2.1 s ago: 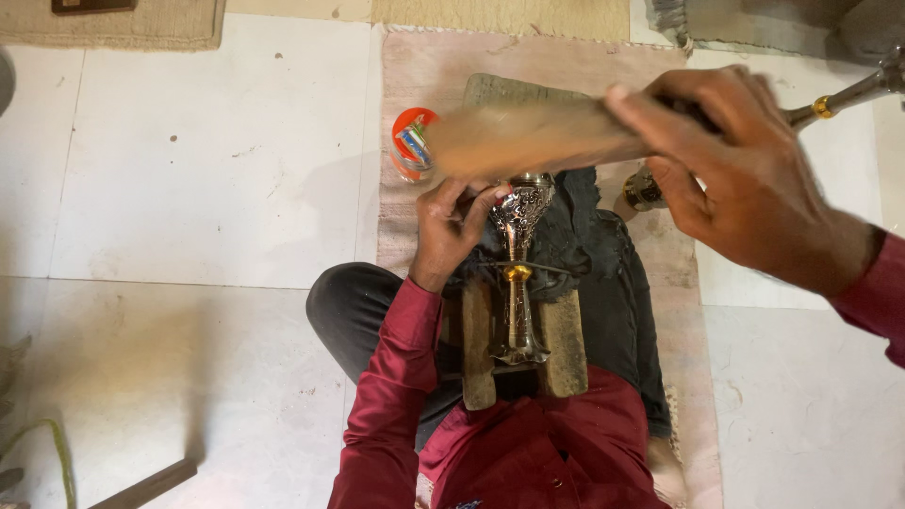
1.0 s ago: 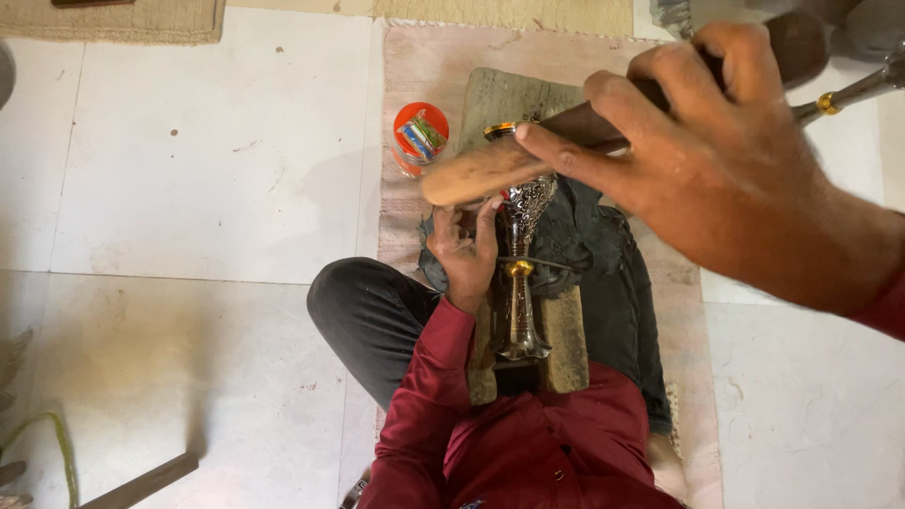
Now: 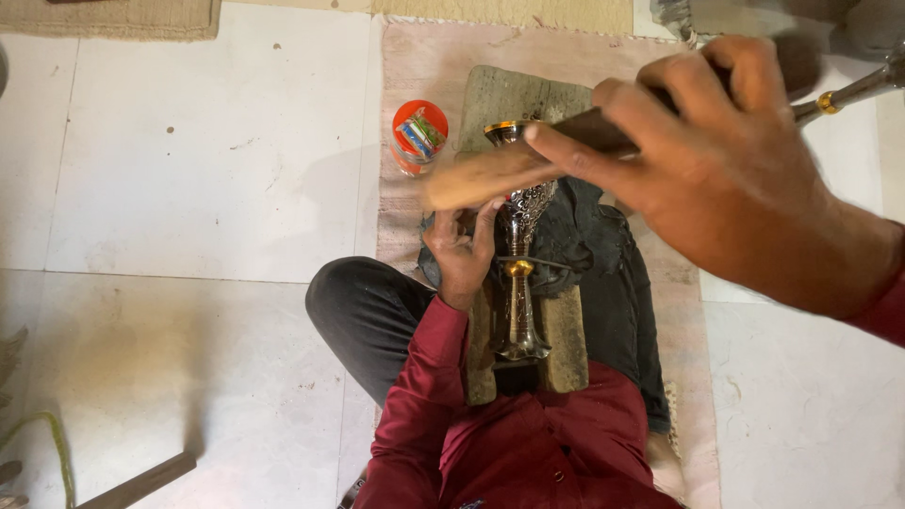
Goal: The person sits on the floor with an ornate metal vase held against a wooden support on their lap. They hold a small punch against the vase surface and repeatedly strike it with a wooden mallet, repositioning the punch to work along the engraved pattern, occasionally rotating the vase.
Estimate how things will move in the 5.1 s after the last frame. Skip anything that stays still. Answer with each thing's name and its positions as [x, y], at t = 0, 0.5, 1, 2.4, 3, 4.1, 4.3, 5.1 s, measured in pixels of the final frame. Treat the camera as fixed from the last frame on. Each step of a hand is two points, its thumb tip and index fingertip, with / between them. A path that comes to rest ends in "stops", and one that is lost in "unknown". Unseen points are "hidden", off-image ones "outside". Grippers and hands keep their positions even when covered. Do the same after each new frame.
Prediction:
wooden mallet stick: [619, 130] [618, 130] [568, 143] [643, 115] [567, 142] [522, 166] [523, 169] [537, 174]
small wooden-handled punch: [465, 216] [466, 215] [467, 215] [465, 221] [471, 236] [471, 234] [471, 236] [471, 244]
left hand: [496, 199]/[483, 187] [497, 197]/[485, 189] [496, 196]/[485, 182] [491, 205]/[467, 204] [488, 204]/[461, 196] [489, 206]/[470, 195] [488, 205]/[472, 193] [488, 207]/[480, 191]
right hand: [612, 164]/[552, 137] [602, 160]/[535, 136] [632, 173]/[546, 125] [634, 139]/[578, 112] [557, 176]/[481, 162] [559, 186]/[472, 181] [551, 190]/[463, 184] [554, 196]/[478, 190]

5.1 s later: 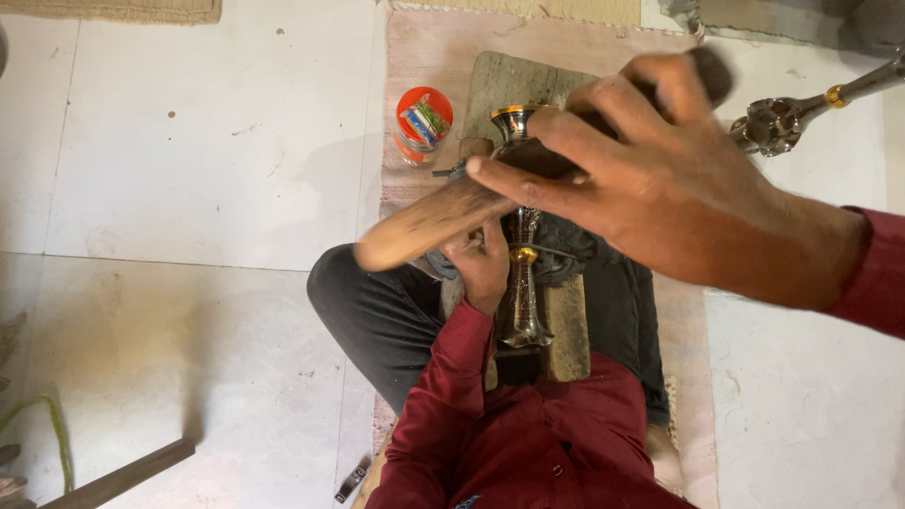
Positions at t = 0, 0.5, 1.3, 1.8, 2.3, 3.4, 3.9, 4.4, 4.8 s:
wooden mallet stick: [543, 160] [606, 156] [628, 211] [686, 208] [720, 212] [715, 243] [659, 248] [623, 240] [615, 209]
small wooden-handled punch: [474, 235] [447, 208] [563, 197] [561, 190] [562, 191] [567, 203] [562, 209] [514, 168] [535, 199]
left hand: [491, 197]/[483, 181] [469, 191]/[444, 175] [545, 204]/[579, 189] [532, 201]/[577, 177] [533, 207]/[575, 180] [543, 211]/[587, 187] [534, 210]/[586, 199] [520, 185]/[539, 144] [525, 219]/[548, 181]
right hand: [559, 183]/[484, 176] [635, 185]/[589, 145] [627, 258]/[652, 210] [666, 252]/[718, 205] [670, 257]/[706, 220] [677, 265]/[745, 237] [672, 273]/[689, 243] [636, 288]/[643, 238] [626, 257]/[639, 204]

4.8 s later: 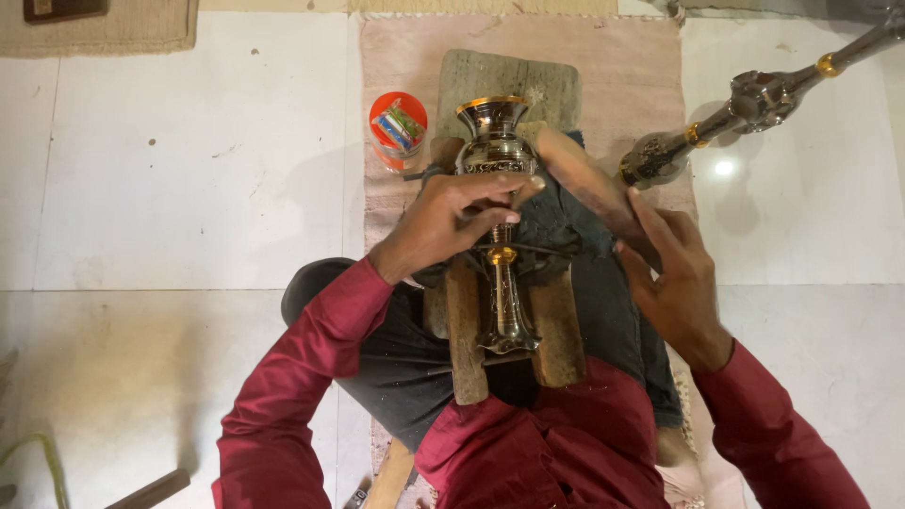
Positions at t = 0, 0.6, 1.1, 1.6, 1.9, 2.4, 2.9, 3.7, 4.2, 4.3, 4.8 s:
wooden mallet stick: [605, 201] [625, 197] [636, 191] [664, 186] [633, 193] [619, 168] [649, 148] [644, 181] [608, 199] [610, 199] [653, 208]
small wooden-handled punch: [520, 197] [542, 194] [539, 196] [548, 195] [542, 192] [518, 196] [518, 193] [508, 198] [553, 190] [560, 196] [568, 199]
left hand: [511, 218]/[531, 176] [520, 213]/[555, 167] [523, 215]/[555, 174] [528, 214]/[562, 173] [524, 211]/[558, 168] [509, 214]/[525, 174] [508, 214]/[525, 172] [512, 215]/[524, 195] [539, 210]/[570, 167] [538, 212]/[580, 178] [539, 212]/[587, 180]
right hand: [623, 249]/[630, 192] [660, 234]/[648, 182] [664, 227]/[661, 178] [669, 231]/[689, 179] [655, 238]/[661, 180] [651, 211]/[644, 148] [664, 199]/[673, 122] [683, 197]/[656, 158] [626, 245]/[624, 189] [627, 242]/[633, 186] [648, 247]/[660, 205]

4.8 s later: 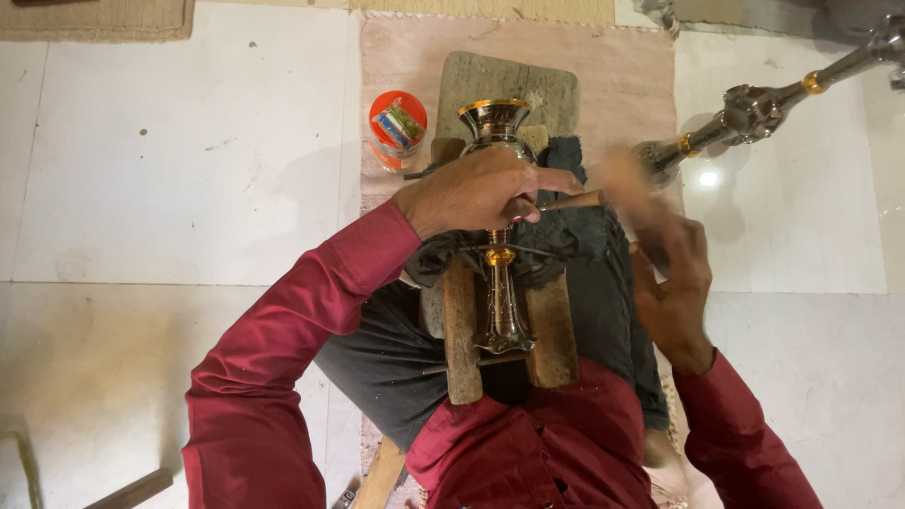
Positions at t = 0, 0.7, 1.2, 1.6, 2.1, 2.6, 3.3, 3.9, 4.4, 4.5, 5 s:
wooden mallet stick: [645, 215] [643, 206] [606, 195] [666, 181] [628, 199] [614, 200] [636, 128] [573, 128] [598, 129] [614, 127] [631, 134]
small wooden-handled punch: [563, 204] [562, 203] [535, 196] [534, 199] [507, 203] [468, 166] [465, 195] [461, 211] [460, 204] [464, 204] [480, 193]
left hand: [534, 215]/[583, 185] [530, 213]/[573, 185] [515, 214]/[544, 182] [512, 215]/[540, 178] [508, 217]/[538, 193] [481, 184]/[477, 166] [491, 203]/[465, 168] [487, 208]/[468, 189] [481, 209]/[450, 182] [491, 207]/[468, 181] [490, 210]/[483, 177]
right hand: [639, 253]/[652, 212] [654, 250]/[672, 198] [644, 237]/[635, 186] [658, 219]/[690, 160] [662, 224]/[644, 191] [647, 241]/[638, 187] [660, 149]/[605, 119] [623, 156]/[525, 121] [644, 157]/[563, 116] [661, 152]/[583, 112] [651, 156]/[596, 126]

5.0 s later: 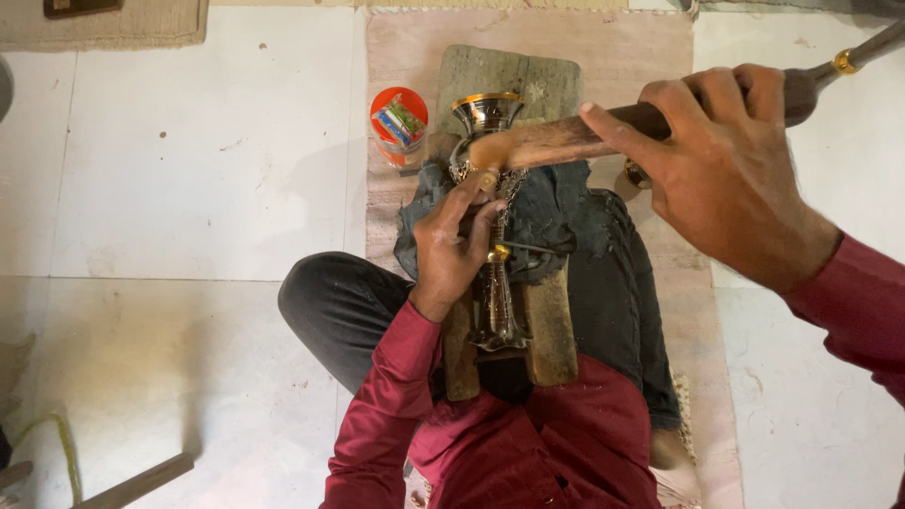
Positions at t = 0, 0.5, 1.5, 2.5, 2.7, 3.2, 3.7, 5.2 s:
wooden mallet stick: [636, 124] [629, 145] [634, 136] [649, 129] [665, 122] [642, 123] [652, 104] [611, 93]
small wooden-handled punch: [484, 188] [476, 216] [483, 193] [480, 196] [480, 196] [486, 185] [494, 177] [465, 199]
left hand: [494, 205]/[486, 172] [493, 210]/[490, 190] [493, 205]/[488, 173] [500, 201]/[490, 190] [499, 200]/[488, 182] [495, 199]/[489, 168] [497, 198]/[492, 163] [493, 194]/[471, 182]
right hand: [659, 147]/[598, 116] [659, 148]/[583, 137] [674, 162]/[620, 118] [705, 132]/[634, 113] [724, 123]/[638, 113] [682, 148]/[644, 95] [679, 144]/[653, 77] [654, 113]/[568, 88]

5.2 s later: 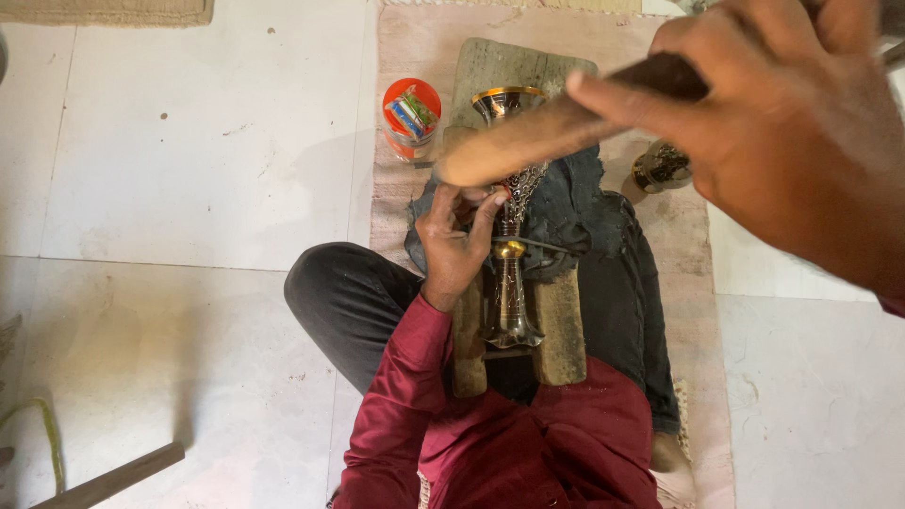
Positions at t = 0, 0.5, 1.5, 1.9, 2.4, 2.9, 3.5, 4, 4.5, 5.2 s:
wooden mallet stick: [636, 92] [640, 85] [639, 86] [604, 63] [630, 135] [642, 156] [668, 140] [689, 115] [661, 146] [673, 140]
small wooden-handled punch: [474, 195] [475, 189] [477, 184] [479, 184] [483, 179] [529, 172] [531, 173] stops
left hand: [502, 192]/[481, 178] [502, 191]/[481, 167] [504, 193]/[485, 155] [502, 192]/[482, 152] [506, 192]/[493, 147] [524, 201]/[529, 151] [525, 202]/[529, 151] [525, 201]/[533, 154] [523, 202]/[536, 157] [528, 202]/[540, 168]
right hand: [678, 114]/[593, 85] [668, 90]/[589, 68] [690, 98]/[611, 64] [664, 124]/[620, 40] [660, 182]/[649, 117] [676, 189]/[658, 142] [706, 171]/[686, 116] [689, 177]/[710, 92] [711, 164]/[682, 124] [703, 177]/[697, 113]

